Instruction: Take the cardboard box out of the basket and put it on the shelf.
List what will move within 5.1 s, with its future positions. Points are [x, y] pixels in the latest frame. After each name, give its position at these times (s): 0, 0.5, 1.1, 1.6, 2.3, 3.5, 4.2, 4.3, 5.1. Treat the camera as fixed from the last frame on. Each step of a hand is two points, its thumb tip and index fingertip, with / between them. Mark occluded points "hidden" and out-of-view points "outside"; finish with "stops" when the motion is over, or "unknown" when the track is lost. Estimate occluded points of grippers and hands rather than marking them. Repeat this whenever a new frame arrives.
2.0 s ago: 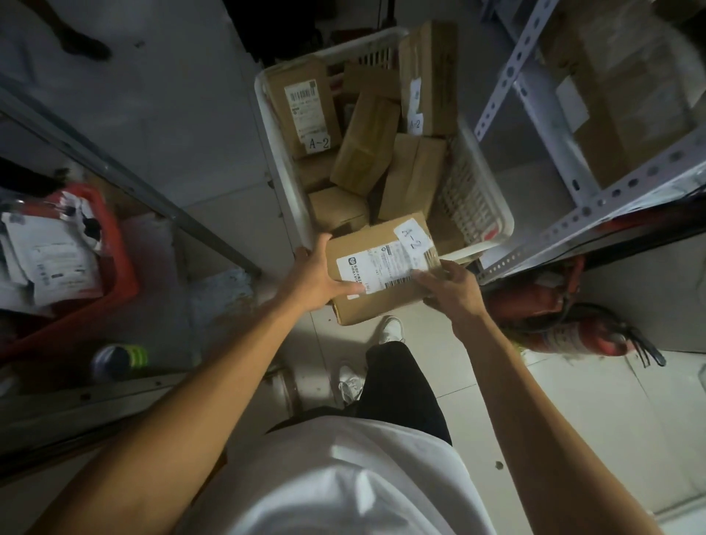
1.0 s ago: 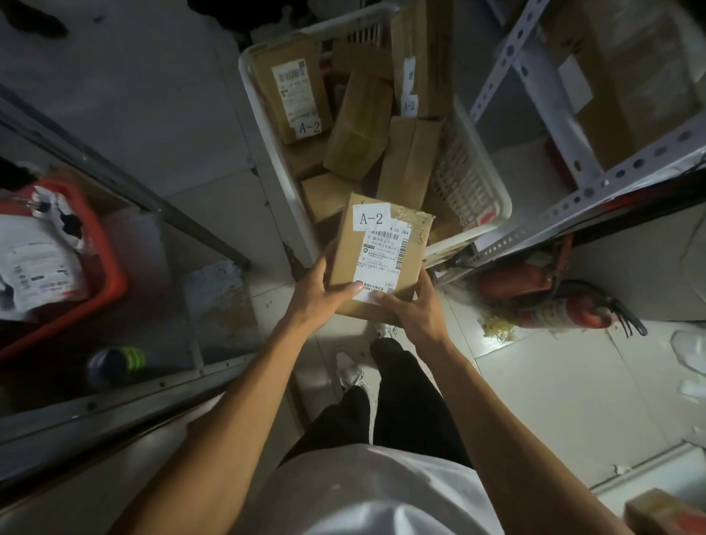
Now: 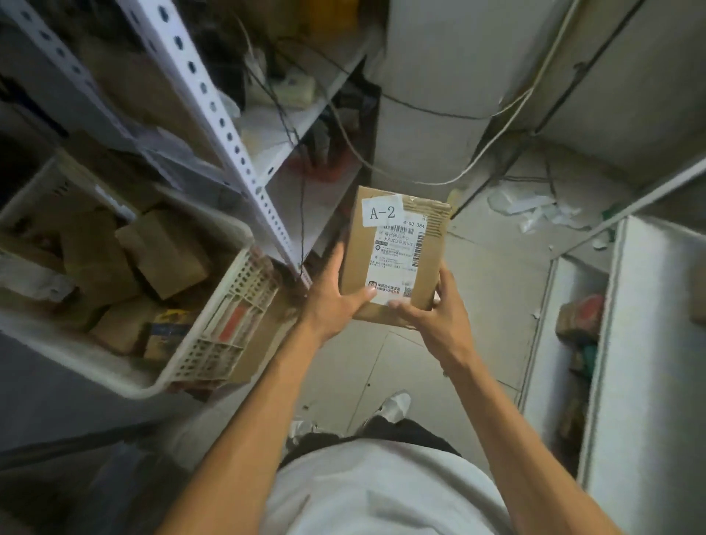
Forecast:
cardboard box with A-2 sticker above its shipping label: [395, 256] [543, 282] [648, 280] outside outside outside outside outside outside
left hand: [375, 287]/[348, 235] [566, 300]/[575, 227] [696, 246]/outside outside outside outside outside outside outside
right hand: [388, 301]/[426, 255] [573, 317]/[646, 285] [692, 265]/outside outside outside outside outside outside outside

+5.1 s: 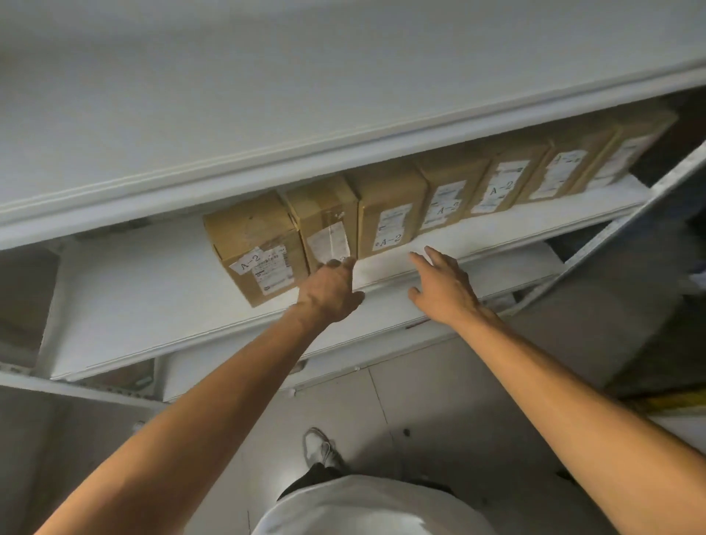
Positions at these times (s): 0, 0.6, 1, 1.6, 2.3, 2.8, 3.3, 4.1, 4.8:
left hand: [360, 291]/[349, 261] outside outside outside unknown
right hand: [410, 285]/[414, 248] outside outside unknown

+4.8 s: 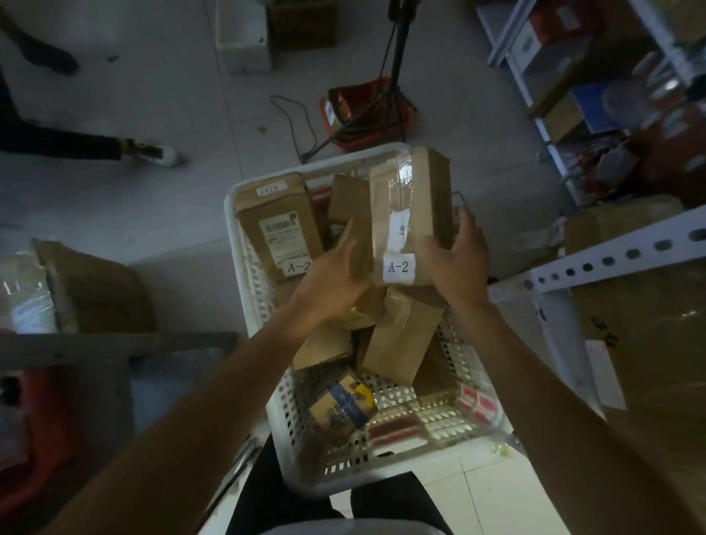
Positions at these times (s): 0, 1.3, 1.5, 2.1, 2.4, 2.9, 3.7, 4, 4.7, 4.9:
narrow taped cardboard box with torn label: [409, 217] [439, 525] outside outside outside outside outside outside outside outside
left hand: [377, 272]/[363, 235] outside/[380, 500] outside outside outside outside outside outside outside outside
right hand: [421, 238]/[451, 207] outside outside outside outside outside outside outside outside outside

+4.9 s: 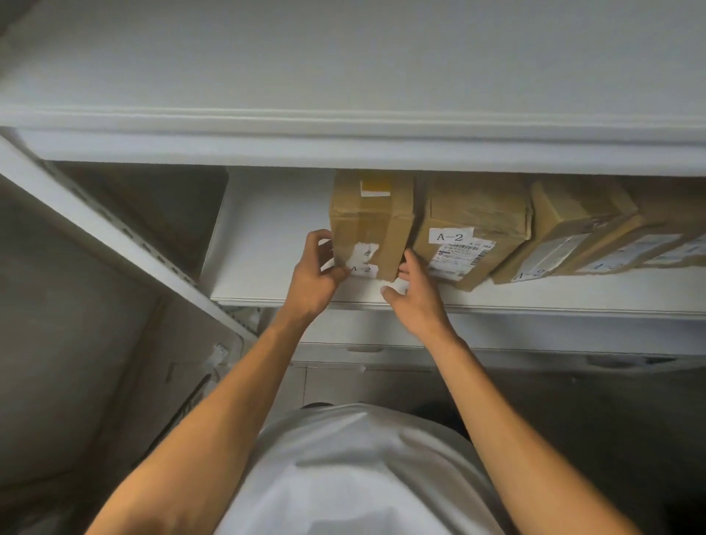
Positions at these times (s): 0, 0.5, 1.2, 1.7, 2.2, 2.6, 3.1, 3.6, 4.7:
narrow taped cardboard box with torn label: [372, 226] [383, 230] [372, 246] [372, 246] [372, 246] hidden hidden hidden hidden
left hand: [349, 264]/[337, 235] [361, 277]/[349, 244] [357, 308]/[342, 270] [524, 371]/[513, 336] outside outside outside unknown
right hand: [381, 287]/[393, 249] [394, 294]/[406, 253] [421, 316]/[432, 274] [581, 395]/[592, 355] outside outside outside unknown

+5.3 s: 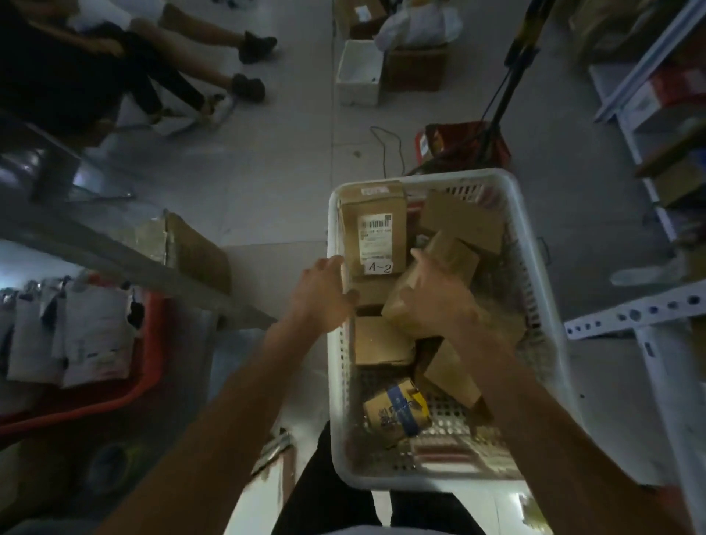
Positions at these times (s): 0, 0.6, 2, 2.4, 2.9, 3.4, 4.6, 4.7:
left hand: [355, 290]/[342, 259] [364, 225]/[352, 195] unknown
right hand: [398, 285]/[412, 247] [374, 215]/[396, 211] unknown

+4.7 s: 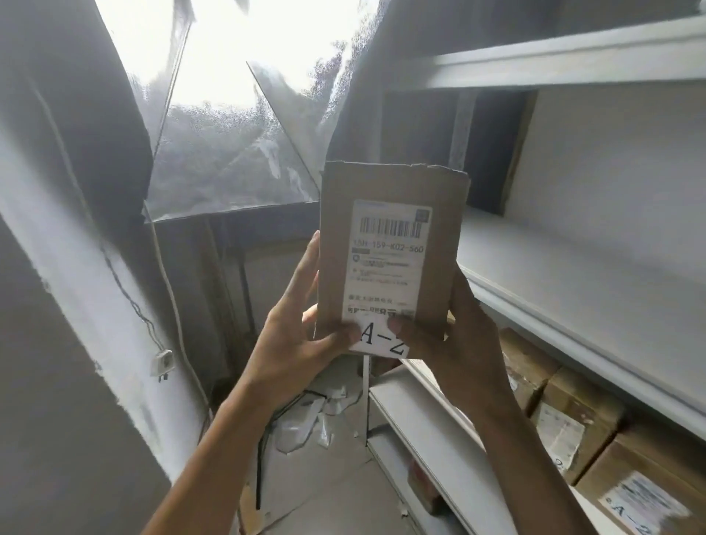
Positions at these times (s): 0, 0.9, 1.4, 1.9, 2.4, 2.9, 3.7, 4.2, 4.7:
cardboard box with A-2 sticker below its barcode label: [390, 260] [397, 291] [394, 304] [405, 315] [411, 318] [411, 316] [412, 318] [423, 314] [424, 315]
left hand: [361, 328]/[324, 238] [388, 313]/[378, 268] [383, 313]/[380, 279] [385, 318]/[395, 292] [385, 318]/[398, 294] [379, 325]/[394, 300] [376, 334]/[394, 312] [388, 330]/[404, 309] [388, 340]/[400, 327]
right hand: [390, 318]/[423, 253] [399, 324]/[417, 295] [392, 332]/[411, 306] [400, 336]/[418, 324] [406, 341]/[421, 329] [392, 341]/[425, 328] [386, 351]/[421, 336] [398, 347]/[430, 328] [404, 358]/[435, 351]

